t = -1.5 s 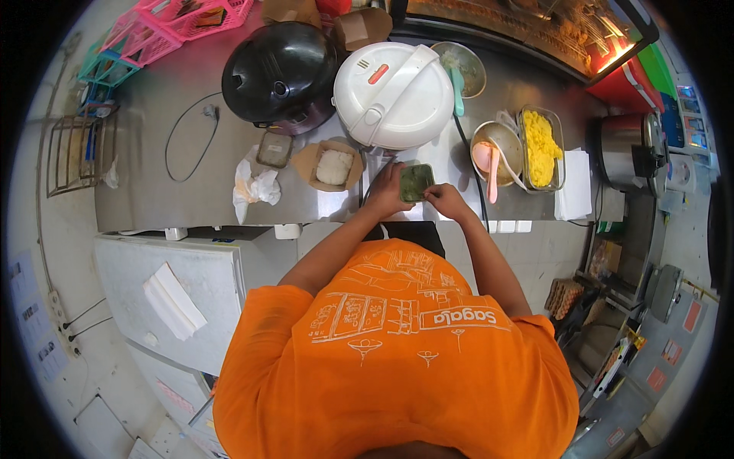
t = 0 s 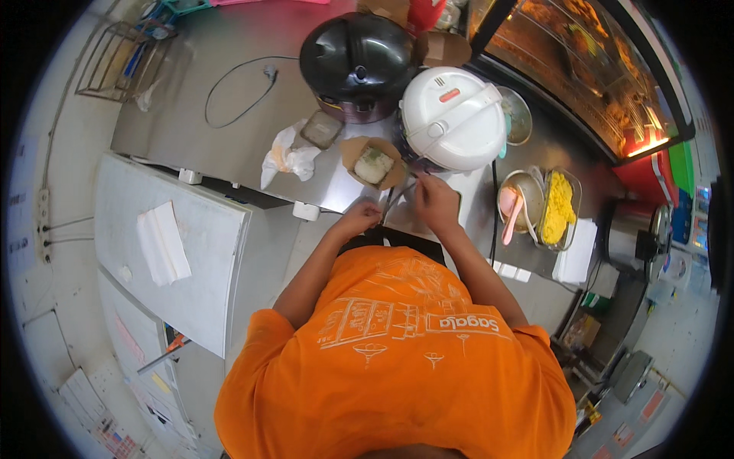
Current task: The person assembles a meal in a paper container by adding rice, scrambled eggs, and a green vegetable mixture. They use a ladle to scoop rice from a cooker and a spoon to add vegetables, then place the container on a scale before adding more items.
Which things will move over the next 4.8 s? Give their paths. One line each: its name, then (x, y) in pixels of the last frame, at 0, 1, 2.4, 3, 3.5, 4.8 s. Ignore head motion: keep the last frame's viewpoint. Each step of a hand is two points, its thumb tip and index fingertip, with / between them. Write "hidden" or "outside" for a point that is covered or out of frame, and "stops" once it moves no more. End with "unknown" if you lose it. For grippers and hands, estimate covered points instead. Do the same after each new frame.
brown paper food box: (374, 164) (374, 164) (374, 164) (374, 164) (371, 165) (337, 186)
teal plastic ladle: (506, 124) (506, 124) (506, 124) (506, 124) (506, 124) (561, 114)
small dark spoon: hidden hidden (434, 196) (435, 194) (436, 193) (462, 217)
left hand: (380, 218)/(380, 212) (430, 221)/(439, 186) (406, 232)/(406, 201) (363, 223)/(358, 213) (381, 197)/(343, 169) (297, 186)/(320, 161)
right hand: (420, 187)/(419, 179) (447, 226)/(448, 227) (439, 199)/(433, 198) (397, 178)/(395, 169) (438, 206)/(439, 195) (557, 144)/(548, 143)

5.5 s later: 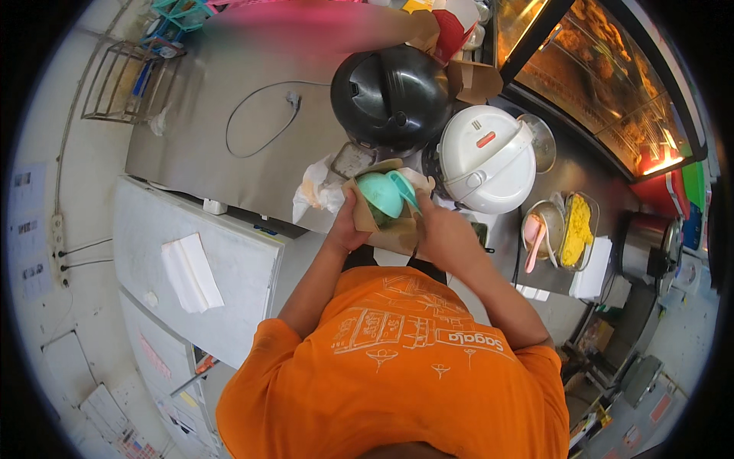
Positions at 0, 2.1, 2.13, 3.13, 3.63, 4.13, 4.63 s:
brown paper food box: (385, 218) (388, 227) (387, 225) (394, 217) (395, 213) (395, 223) (397, 200)
teal plastic ladle: (383, 193) (409, 205) (410, 202) (413, 203) (409, 216) (409, 220) (428, 201)
left hand: (347, 188)/(377, 180) (354, 176)/(400, 170) (353, 176)/(400, 168) (355, 169)/(404, 167) (350, 170)/(398, 165) (360, 173)/(406, 164) (362, 163)/(410, 163)
right hand: (421, 224)/(423, 197) (440, 255)/(449, 229) (444, 254)/(454, 228) (447, 251)/(463, 222) (448, 263)/(458, 231) (433, 242)/(434, 229) (455, 249)/(469, 223)

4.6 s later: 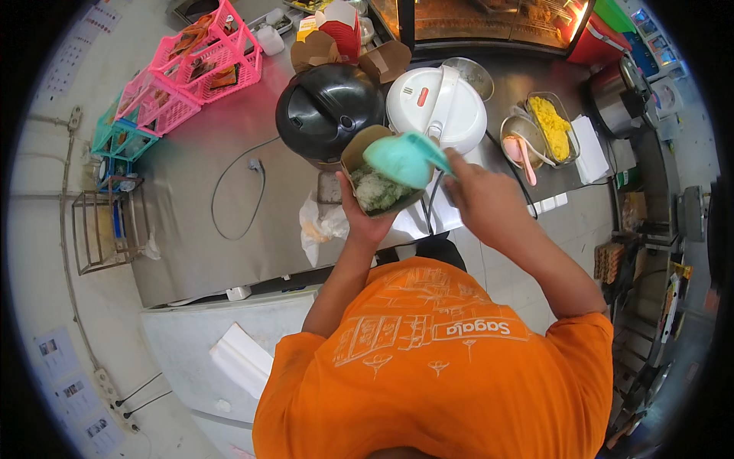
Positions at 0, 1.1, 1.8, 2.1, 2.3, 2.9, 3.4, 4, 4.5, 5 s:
brown paper food box: (382, 179) (410, 182) (410, 193) (421, 187) (427, 191) (424, 185) (422, 186) (426, 184) (430, 195) (428, 203)
teal plastic ladle: (404, 160) (422, 177) (417, 170) (436, 184) (431, 188) (426, 205) (435, 175) (446, 180) (435, 184) (444, 197)
left hand: (338, 173)/(377, 151) (362, 172)/(388, 141) (351, 169)/(391, 143) (369, 170)/(400, 143) (372, 171)/(408, 149) (377, 161)/(423, 156) (374, 161)/(417, 155) (385, 162)/(427, 156) (353, 188)/(425, 172) (391, 178)/(420, 159)
right hand: (453, 188)/(450, 160) (455, 199)/(448, 199) (472, 204)/(469, 172) (456, 211)/(452, 197) (471, 212)/(460, 216) (491, 213)/(480, 187) (479, 196)/(475, 171) (493, 199)/(486, 192) (489, 212)/(483, 179) (471, 215)/(463, 220)

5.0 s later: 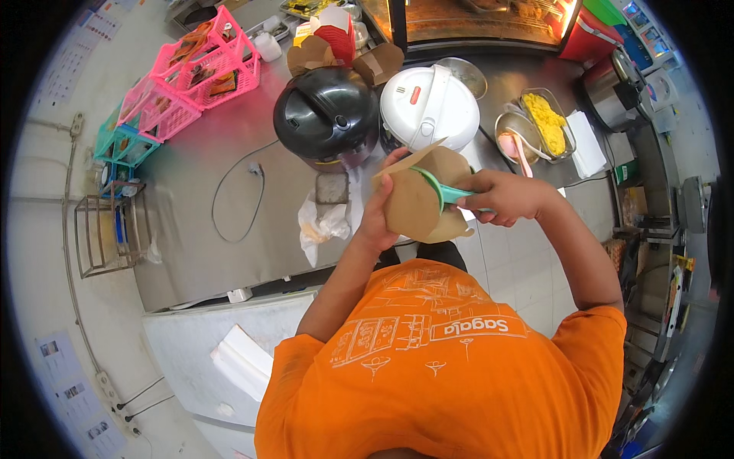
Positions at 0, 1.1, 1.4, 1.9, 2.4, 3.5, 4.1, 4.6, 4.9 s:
brown paper food box: (421, 195) (412, 186) (442, 189) (530, 205) (609, 241) (656, 190) (624, 154) (623, 144) (623, 144)
teal plastic ladle: (436, 189) (436, 164) (446, 178) (542, 198) (617, 248) (664, 197) (667, 193) (667, 193) (678, 189)
left hand: (383, 171)/(411, 154) (363, 160)/(406, 150) (396, 160)/(426, 155) (488, 166)/(522, 178) (590, 203)/(604, 221) (646, 176)/(651, 191) (612, 149)/(615, 150) (600, 166)/(600, 169) (641, 160)/(640, 161)
right hand: (463, 205)/(456, 211) (500, 196)/(495, 173) (479, 206)/(481, 190) (573, 238)/(575, 220) (621, 281)/(625, 273) (669, 221)/(672, 213) (673, 208)/(672, 204) (671, 206)/(670, 202) (680, 202)/(679, 200)

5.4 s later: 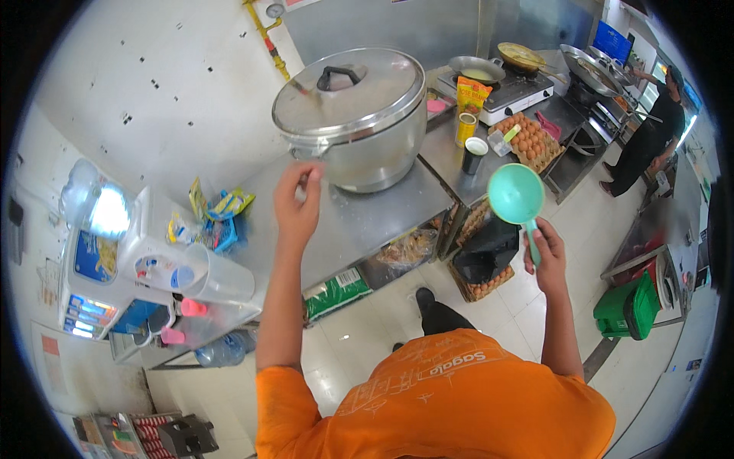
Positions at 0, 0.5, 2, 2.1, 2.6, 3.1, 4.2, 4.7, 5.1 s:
teal plastic ladle: (516, 196) (520, 137) (380, 94) (380, 98) (376, 109) (371, 120) (479, 69) (382, 135) outside
large steel pot lid with black handle: (349, 92) (346, 110) (331, 92) (332, 90) (336, 87) (333, 86) (356, 97) (341, 109) (341, 109)
left hand: (317, 174)/(320, 168) (347, 81)/(346, 79) (311, 52)/(306, 55) (312, 53)/(308, 55) (314, 52)/(310, 56) (313, 53)/(309, 57) (353, 73)/(349, 75) (280, 209)/(276, 202) (409, 447)/(409, 453)
right hand: (536, 230)/(528, 218) (534, 160)/(527, 155) (402, 81)/(398, 80) (397, 84)/(394, 84) (381, 91)/(376, 89) (391, 103)/(384, 101) (510, 87)/(505, 86) (419, 146)/(402, 148) (360, 447)/(347, 443)

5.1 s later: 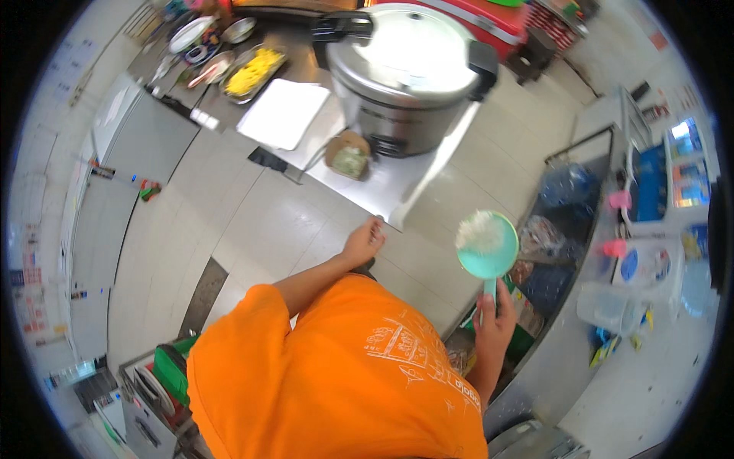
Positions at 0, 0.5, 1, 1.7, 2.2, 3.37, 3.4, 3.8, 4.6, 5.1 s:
brown paper food box: (349, 156) (343, 158) (347, 170) (387, 188) (406, 213) (454, 234) (455, 237) (477, 256) (553, 348) (573, 386)
teal plastic ladle: (487, 247) (366, 143) (427, 217) (398, 198) (425, 208) (457, 243) (456, 243) (501, 259) (565, 353) (563, 384)
left hand: (385, 239)/(378, 228) (367, 185)/(325, 166) (359, 191)/(337, 168) (378, 226)/(376, 160) (377, 180)/(417, 176) (429, 191)/(468, 223) (430, 192)/(468, 224) (450, 207)/(477, 231) (554, 302)/(547, 332) (582, 348)/(575, 360)
right hand: (486, 296)/(492, 278) (384, 177)/(391, 152) (436, 249)/(445, 232) (450, 241)/(446, 200) (463, 272)/(469, 225) (479, 315)/(503, 274) (475, 315)/(498, 275) (500, 327)/(521, 292) (545, 399)/(564, 381) (544, 412)/(556, 402)

